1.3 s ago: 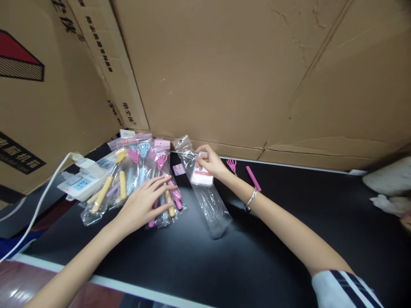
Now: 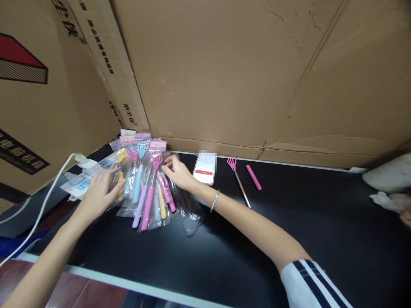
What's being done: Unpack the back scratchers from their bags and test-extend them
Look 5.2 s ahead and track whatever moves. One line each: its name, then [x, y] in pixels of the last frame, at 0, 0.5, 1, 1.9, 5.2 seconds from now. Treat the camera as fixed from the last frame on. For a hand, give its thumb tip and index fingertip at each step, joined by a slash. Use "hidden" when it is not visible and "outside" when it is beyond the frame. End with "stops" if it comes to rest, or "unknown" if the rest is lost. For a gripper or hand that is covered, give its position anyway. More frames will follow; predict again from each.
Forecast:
pink back scratcher with metal shaft: [152, 184] [152, 183] [156, 175] [218, 176] [224, 209]
pink handle grip: [148, 209] [149, 209] [155, 202] [246, 195] hidden
clear plastic bag: [152, 184] [152, 183] [157, 175] [216, 174] [262, 255]
small pink label card: [158, 145] [154, 146] [160, 129] [191, 142] [214, 191]
left hand: [126, 181]/[122, 170] [127, 186]/[121, 174] [148, 177]/[147, 166] [221, 175]/[217, 173] [189, 209]/[187, 209]
right hand: [163, 167]/[165, 162] [152, 173]/[159, 159] [164, 155]/[166, 149] [249, 203]/[246, 200] unknown

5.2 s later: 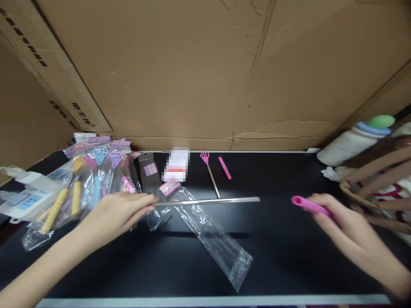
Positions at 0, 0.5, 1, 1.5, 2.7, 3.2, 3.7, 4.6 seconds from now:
pink back scratcher with metal shaft: [186, 202] [206, 218] [215, 198] [238, 164] [205, 168] stops
pink handle grip: hidden [249, 196] [234, 198] [247, 168] [209, 171] stops
clear plastic bag: [209, 235] [209, 235] [209, 235] [209, 235] [198, 235] [194, 231] [165, 259] [216, 247]
small pink label card: [170, 187] [170, 187] [170, 187] [170, 187] [163, 189] [161, 184] [174, 184] [196, 185]
left hand: [150, 209]/[151, 208] [196, 210]/[196, 207] [217, 196]/[214, 184] [208, 180]/[219, 179] [161, 181]/[156, 182] [162, 190]/[154, 181] [174, 197]/[173, 199] [191, 192]/[188, 193]

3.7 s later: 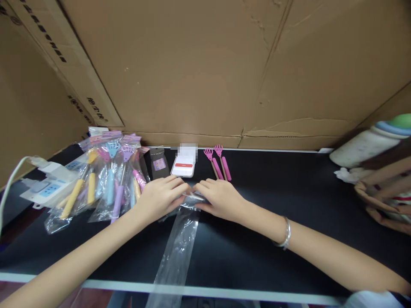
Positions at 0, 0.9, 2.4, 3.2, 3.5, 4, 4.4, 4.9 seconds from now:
clear plastic bag: [178, 248] [226, 240] [188, 238] [181, 233] [206, 230] [179, 184] [172, 190] [172, 190]
small pink label card: [184, 179] [206, 180] [206, 160] [170, 151] stops
left hand: [184, 192]/[183, 194] [200, 188]/[196, 189] [202, 190]/[199, 192] [200, 185]/[199, 189] [205, 186]/[204, 187] [170, 152]/[168, 154] [147, 152]/[142, 147] [135, 185]/[141, 180]
right hand: [197, 199]/[199, 193] [220, 179]/[218, 184] [206, 157]/[209, 156] [197, 157]/[197, 155] [215, 175]/[215, 173] [207, 182]/[206, 176] [208, 192]/[203, 188] [208, 211]/[209, 214]

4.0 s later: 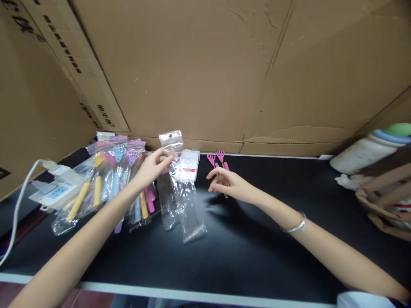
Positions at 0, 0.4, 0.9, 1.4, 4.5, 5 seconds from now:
clear plastic bag: [184, 188] [179, 204] stops
pink back scratcher with metal shaft: hidden hidden hidden [145, 162] [217, 237] [221, 243]
pink handle grip: [150, 192] [150, 192] [150, 192] [163, 173] [324, 254] [249, 249]
clear plastic bag: hidden hidden hidden [149, 164] [190, 197] [190, 197]
left hand: [174, 157]/[172, 159] [151, 157]/[147, 152] [139, 188]/[145, 184] [149, 161]/[156, 162] [176, 232]/[174, 221] [216, 238]/[216, 238]
right hand: [210, 186]/[209, 181] [211, 196]/[206, 193] [211, 216]/[211, 218] [229, 196]/[222, 194] [310, 254]/[313, 257] [256, 252]/[258, 251]

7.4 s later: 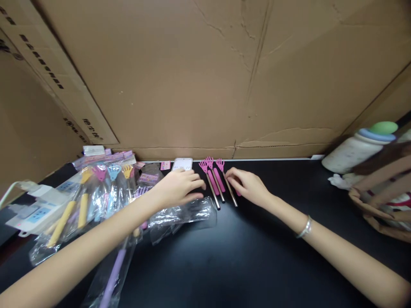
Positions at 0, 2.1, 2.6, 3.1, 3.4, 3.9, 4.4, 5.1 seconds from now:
pink handle grip: hidden [269, 181] [246, 175] [227, 182] stops
purple back scratcher with metal shaft: [132, 224] [93, 231] [125, 200] [192, 155] [204, 154] [181, 174] [228, 218] [212, 233]
purple handle grip: [114, 278] outside [91, 276] [196, 199] [214, 195] [215, 214] [274, 249] [250, 238]
clear plastic bag: [122, 252] [79, 251] [116, 222] [188, 163] [201, 160] [173, 177] [126, 192] [137, 207]
left hand: [203, 196]/[203, 189] [62, 261]/[66, 266] [109, 221]/[105, 230] [190, 174]/[184, 180] [207, 171]/[202, 166] [142, 129]/[154, 126] [129, 155]/[133, 156] [213, 239]/[215, 233]
right hand: [229, 179]/[226, 180] [223, 184]/[221, 176] [247, 181]/[249, 176] [215, 204]/[211, 196] [214, 206]/[212, 197] [225, 225]/[215, 219] [289, 258]/[280, 264] [263, 240]/[253, 234]

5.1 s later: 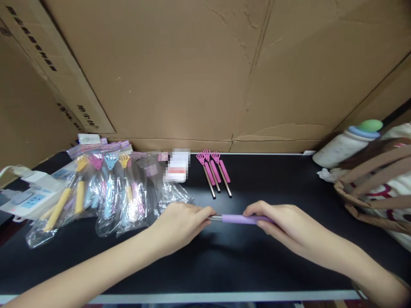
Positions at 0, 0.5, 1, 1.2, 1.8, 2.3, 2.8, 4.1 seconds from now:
purple back scratcher with metal shaft: [209, 217] [191, 262] [152, 209] [186, 192] [233, 176] [234, 178] [229, 178] [227, 178]
purple handle grip: [244, 220] [240, 271] [325, 207] [271, 188] [244, 179] [242, 179] [235, 181] [234, 183]
left hand: [209, 222]/[211, 217] [210, 257]/[199, 267] [140, 215]/[142, 209] [187, 190]/[179, 188] [236, 172]/[229, 174] [234, 172]/[231, 173] [228, 167]/[229, 169] [213, 170]/[221, 168]
right hand: [256, 222]/[246, 217] [242, 270]/[248, 270] [328, 224]/[318, 211] [266, 188]/[260, 178] [233, 163]/[231, 162] [238, 164]/[235, 161] [234, 165]/[230, 163] [226, 175]/[227, 171]

